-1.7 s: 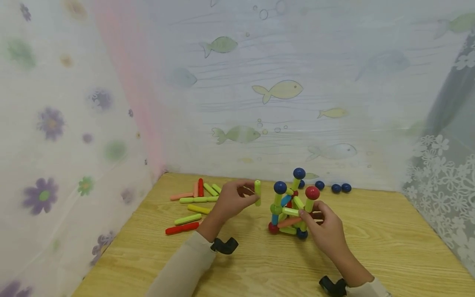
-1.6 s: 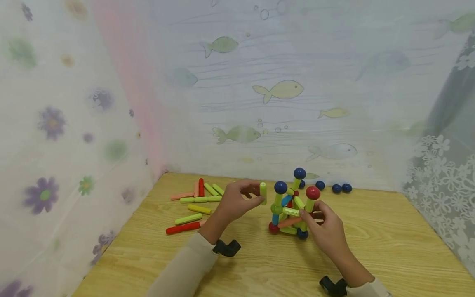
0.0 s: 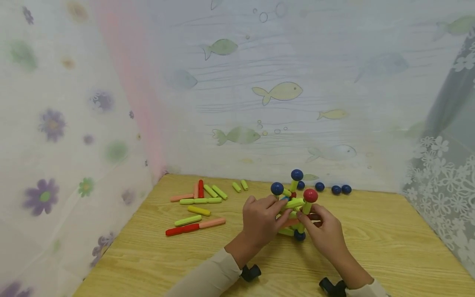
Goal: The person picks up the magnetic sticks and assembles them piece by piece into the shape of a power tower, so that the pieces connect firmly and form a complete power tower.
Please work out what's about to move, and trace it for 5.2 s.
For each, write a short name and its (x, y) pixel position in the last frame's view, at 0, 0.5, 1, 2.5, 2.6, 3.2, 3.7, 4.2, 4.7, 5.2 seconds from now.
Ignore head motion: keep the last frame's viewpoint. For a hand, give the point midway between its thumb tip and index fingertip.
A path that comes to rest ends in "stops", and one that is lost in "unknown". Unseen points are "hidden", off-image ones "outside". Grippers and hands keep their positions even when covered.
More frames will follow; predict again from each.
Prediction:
long lime green stick: (188, 220) (188, 220) (188, 220) (188, 220) (188, 220) (188, 220) (188, 220) (191, 217) (247, 209) (281, 209)
left hand: (288, 205) (286, 207) (286, 206) (283, 209) (282, 209) (270, 208) (197, 212) (192, 216) (246, 208) (281, 210)
right hand: (297, 210) (297, 209) (297, 210) (308, 206) (304, 207) (301, 209) stops

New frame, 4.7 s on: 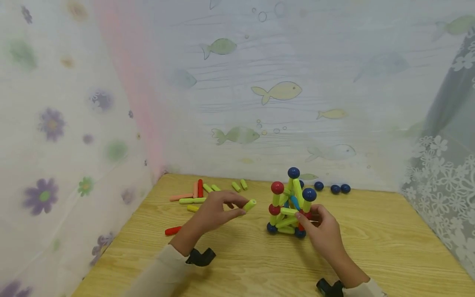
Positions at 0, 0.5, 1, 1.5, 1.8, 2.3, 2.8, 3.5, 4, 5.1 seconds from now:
long lime green stick: (246, 208) (280, 208) (287, 209) (293, 204) (293, 202) (293, 200) (290, 203) stops
left hand: (245, 208) (280, 209) (286, 210) (287, 206) (287, 205) (283, 205) (275, 206) (275, 209) (256, 211) (196, 203)

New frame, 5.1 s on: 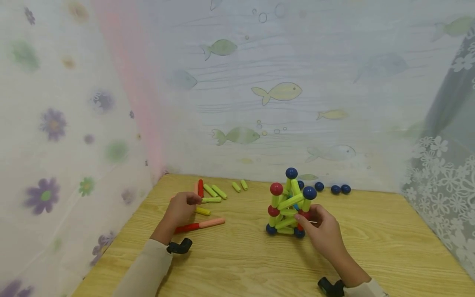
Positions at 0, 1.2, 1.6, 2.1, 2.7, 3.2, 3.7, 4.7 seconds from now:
short lime green stick: (214, 200) (213, 198) (247, 178) (291, 181) (286, 194) (286, 198) (281, 185) (281, 185)
left hand: (196, 203) (212, 198) (247, 180) (287, 183) (281, 195) (277, 193) (281, 209) (223, 196)

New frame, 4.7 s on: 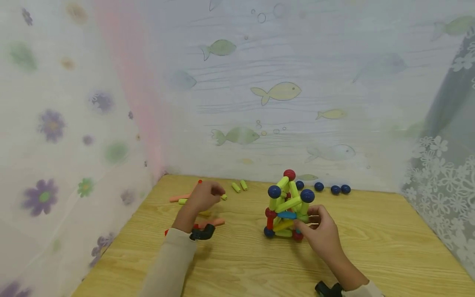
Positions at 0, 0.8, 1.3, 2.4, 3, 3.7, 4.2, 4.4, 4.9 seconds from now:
magnetic stick and ball tower: (286, 211) (286, 211) (286, 211) (277, 215) (278, 214) (278, 214) (279, 214) (281, 214) (284, 212)
short lime green stick: hidden (200, 202) (204, 193) (277, 191) (282, 198) (279, 200) (270, 186) stops
left hand: (223, 197) (196, 203) (202, 194) (272, 192) (276, 198) (274, 195) (268, 211) (274, 212) (277, 206)
right hand: (297, 214) (296, 215) (296, 215) (287, 221) (287, 222) (287, 221) (287, 223) (284, 225) (294, 213)

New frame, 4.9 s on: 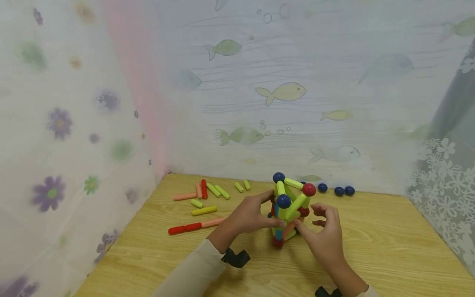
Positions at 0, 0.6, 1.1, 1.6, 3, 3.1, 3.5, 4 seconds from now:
magnetic stick and ball tower: (288, 213) (285, 213) (284, 212) (284, 212) (279, 213) stops
short lime green stick: (197, 203) (197, 203) (197, 202) (219, 182) (283, 196) stops
left hand: (281, 207) (232, 195) (194, 201) (217, 184) (278, 197) (277, 197) (277, 198) (270, 191)
right hand: (298, 213) (296, 216) (295, 217) (295, 217) (290, 220) stops

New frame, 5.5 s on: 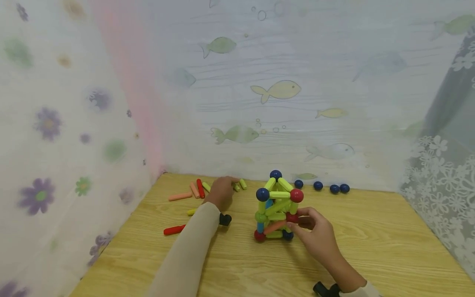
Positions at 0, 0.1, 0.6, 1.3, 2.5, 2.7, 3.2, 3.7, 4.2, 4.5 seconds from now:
short lime green stick: (236, 187) (237, 187) (237, 191) (261, 177) (260, 180) (260, 180) (259, 180) (260, 180) (263, 181) (265, 181)
dark blue magnetic ball: (318, 186) (318, 186) (318, 186) (318, 186) (318, 186) (317, 190) (310, 185) (270, 164) (265, 168) (265, 168)
left hand: (233, 184) (234, 184) (235, 191) (260, 180) (263, 186) stops
right hand: (288, 218) (288, 218) (287, 218) (287, 218) (313, 190) (315, 193) (307, 183) (271, 164) (275, 167) (283, 176)

